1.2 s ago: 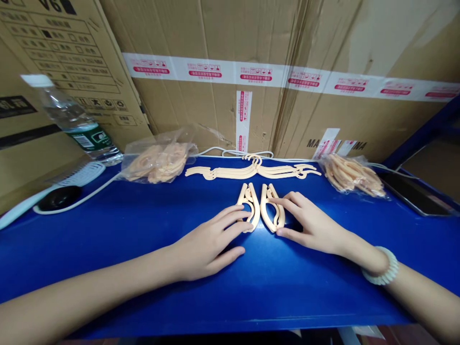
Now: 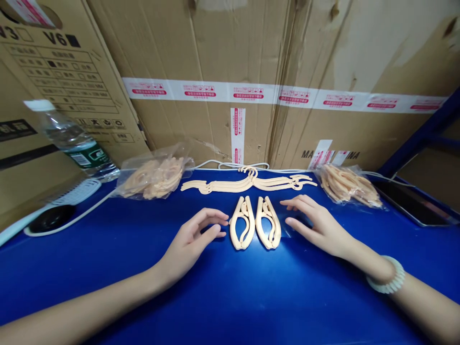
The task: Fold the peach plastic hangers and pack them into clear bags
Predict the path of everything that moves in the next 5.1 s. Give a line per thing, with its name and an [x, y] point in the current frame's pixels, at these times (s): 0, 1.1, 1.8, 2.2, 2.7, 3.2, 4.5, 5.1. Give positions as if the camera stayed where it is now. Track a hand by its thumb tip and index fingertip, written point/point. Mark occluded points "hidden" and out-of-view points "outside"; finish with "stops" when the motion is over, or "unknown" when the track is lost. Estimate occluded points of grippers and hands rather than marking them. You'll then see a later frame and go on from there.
peach folding hanger: [251, 185] [252, 188] [262, 180] [273, 164] [251, 192] [250, 196] [252, 219] [247, 245]
left hand: [223, 221]/[227, 219] [221, 221]/[224, 220] [217, 216]/[218, 213] [213, 207]/[209, 190] [221, 223]/[224, 196] [217, 215]/[223, 202] [220, 215]/[218, 200] [231, 228]/[224, 201]
right hand: [287, 220]/[280, 207] [294, 200]/[287, 194] [295, 198]/[296, 198] [306, 195]/[306, 189] [298, 210]/[290, 206] [307, 207]/[288, 203] [299, 200]/[292, 192] [269, 257]/[254, 239]

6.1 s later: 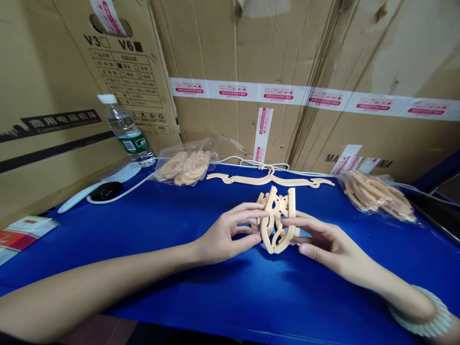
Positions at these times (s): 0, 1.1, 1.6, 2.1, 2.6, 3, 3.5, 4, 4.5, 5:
peach folding hanger: [266, 217] [266, 217] [259, 212] [256, 214] stops
peach folding hanger: [290, 220] [290, 220] [282, 216] stops
peach folding hanger: [277, 228] [314, 223] [306, 217] [307, 224] stops
peach folding hanger: [271, 178] [271, 178] [271, 178] [271, 178] [276, 184] [285, 178] [301, 161] [268, 186] [271, 187] [276, 190]
left hand: [262, 238]/[273, 216] [261, 257]/[276, 241] [265, 280]/[280, 240] [257, 246]/[268, 235] [255, 243]/[266, 236] [250, 227]/[258, 224] [237, 197]/[231, 180] [243, 207]/[247, 195] [243, 207]/[248, 196] [247, 208]/[244, 190]
right hand: [298, 246]/[281, 222] [318, 248]/[303, 213] [305, 240]/[296, 209] [318, 202]/[313, 189] [317, 201]/[314, 194] [325, 200]/[328, 200] [342, 198]/[348, 196] [322, 214]/[315, 203] [330, 203]/[320, 189] [321, 205]/[315, 197]

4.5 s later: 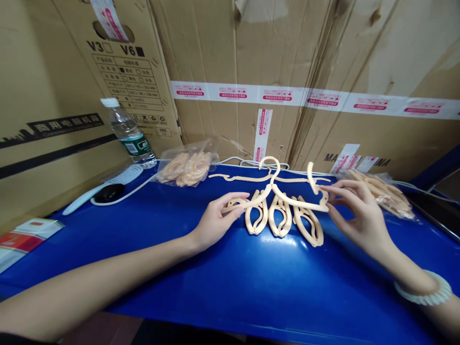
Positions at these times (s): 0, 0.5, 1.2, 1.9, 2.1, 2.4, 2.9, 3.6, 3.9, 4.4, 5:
peach folding hanger: [256, 214] [256, 214] [256, 214] [256, 214] [256, 214] [256, 214] [256, 214] [255, 210] [249, 209] [245, 211] [245, 211]
peach folding hanger: [280, 216] [280, 216] [280, 216] [280, 216] [280, 216] [280, 216] [280, 216] [277, 215] [270, 211] stops
peach folding hanger: [308, 222] [308, 222] [308, 222] [308, 222] [308, 222] [308, 222] [308, 222] [308, 222] [293, 216] stops
peach folding hanger: [272, 187] [277, 190] [270, 230] [279, 223] [279, 220] [278, 222] [310, 214] [328, 225] [317, 220] stops
left hand: [245, 207]/[249, 196] [249, 207]/[246, 190] [259, 220]/[256, 209] [263, 242]/[272, 219] [263, 238]/[271, 213] [264, 244]/[274, 218] [263, 256]/[276, 219] [264, 282]/[279, 242] [265, 279]/[276, 236] [260, 263]/[272, 237] [259, 261]/[271, 237]
right hand: [329, 202]/[320, 188] [320, 203]/[314, 196] [298, 239]/[286, 229] [298, 250]/[281, 214] [300, 249]/[284, 215] [301, 252]/[282, 223] [321, 225]/[304, 203] [338, 251]/[314, 211] [322, 245]/[305, 206] [323, 213]/[313, 198] [326, 199]/[321, 196]

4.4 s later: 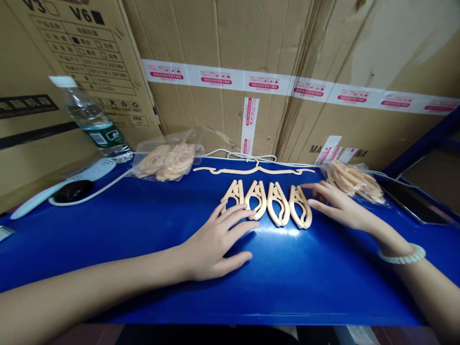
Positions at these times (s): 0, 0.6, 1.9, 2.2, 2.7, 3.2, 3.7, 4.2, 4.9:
peach folding hanger: [257, 169] [257, 169] [283, 155] [295, 146] [269, 178] [263, 181] [261, 178] [260, 182] [256, 222]
left hand: [247, 253]/[259, 227] [247, 251]/[258, 227] [232, 203]/[237, 196] [221, 186]/[218, 173] [233, 203]/[231, 174] [231, 198]/[236, 185] [229, 196]/[235, 183] [229, 195]/[224, 177] [241, 213]/[239, 201]
right hand: [308, 201]/[299, 187] [310, 188]/[307, 185] [316, 180]/[322, 182] [324, 182]/[321, 172] [308, 200]/[300, 193] [310, 195]/[296, 192] [313, 190]/[299, 181] [308, 189]/[303, 181] [278, 227]/[278, 220]

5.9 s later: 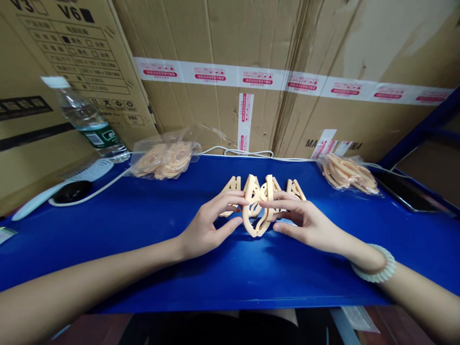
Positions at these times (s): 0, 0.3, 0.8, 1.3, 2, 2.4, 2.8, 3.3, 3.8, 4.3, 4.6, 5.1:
peach folding hanger: [230, 194] [230, 194] [230, 194] [230, 194] [230, 194] [230, 194] [230, 194] [232, 194] [227, 188] [224, 168] stops
peach folding hanger: [252, 197] [252, 197] [252, 197] [252, 197] [252, 197] [252, 197] [252, 197] [255, 199] [248, 188] [242, 168] stops
peach folding hanger: [278, 192] [278, 192] [278, 192] [278, 192] [278, 192] [278, 192] [278, 192] [278, 192] [272, 193] [261, 170] stops
peach folding hanger: [295, 191] [295, 191] [295, 191] [295, 191] [295, 191] [295, 191] [295, 191] [304, 203] [292, 191] [279, 169] stops
peach folding hanger: [258, 209] [257, 209] [258, 209] [258, 206] [295, 203] [321, 198] [320, 200] [323, 199] [314, 192] [299, 172] [295, 171] [295, 171]
clear plastic bag: [165, 147] [165, 147] [165, 147] [165, 147] [165, 147] [165, 147] [165, 147] [165, 147] [165, 147] [165, 147] [167, 150] [242, 177]
left hand: [240, 218]/[249, 205] [244, 224]/[255, 202] [243, 228]/[258, 201] [236, 235]/[255, 202] [235, 230]/[257, 213] [235, 226]/[255, 215] [236, 227]/[254, 215] [247, 234]/[255, 211] [260, 225]/[259, 195] [250, 189]/[250, 172] [212, 166]/[217, 156] [241, 221]/[260, 225]
right hand: [272, 227]/[257, 205] [273, 229]/[258, 207] [275, 227]/[262, 212] [277, 225]/[261, 206] [304, 206]/[289, 197] [323, 197]/[315, 196] [328, 209]/[315, 198] [302, 227]/[294, 193] [276, 226]/[267, 195] [266, 192]/[263, 172] [275, 198]/[268, 180] [295, 171]/[286, 170]

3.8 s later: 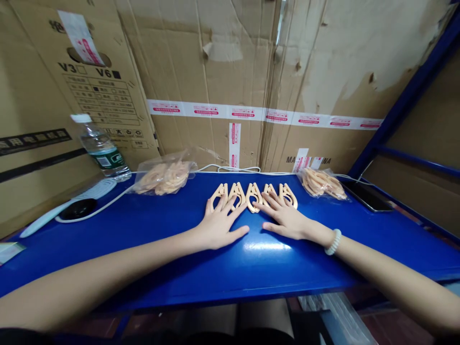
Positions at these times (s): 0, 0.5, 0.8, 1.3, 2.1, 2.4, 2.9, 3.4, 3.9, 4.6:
peach folding hanger: [219, 197] [216, 181] stops
peach folding hanger: [236, 197] [232, 181] stops
peach folding hanger: [254, 197] [247, 181] stops
peach folding hanger: [271, 196] [262, 181] stops
peach folding hanger: [288, 196] [278, 182] [273, 181] [273, 181] [273, 181] [273, 181] [273, 181] [273, 181] [273, 181] [287, 193]
clear plastic bag: [165, 167] [165, 167] [166, 169] [232, 188] [254, 219] [248, 218] [248, 215] [250, 204] [253, 213] [257, 222]
left hand: [248, 228]/[247, 203] [238, 198]/[239, 184] [207, 179]/[211, 172] [231, 222]/[246, 223] [222, 190]/[216, 185] [225, 194]/[217, 184] [223, 191]/[214, 182] [232, 209]/[227, 191] [235, 214]/[243, 209] [243, 245]/[250, 240]
right hand: [261, 227]/[254, 203] [252, 200]/[249, 184] [259, 204]/[254, 190] [272, 181]/[267, 181] [263, 196]/[262, 190] [261, 195]/[260, 196] [264, 198]/[263, 195] [270, 191]/[273, 185] [290, 186]/[272, 176] [299, 191]/[301, 194]

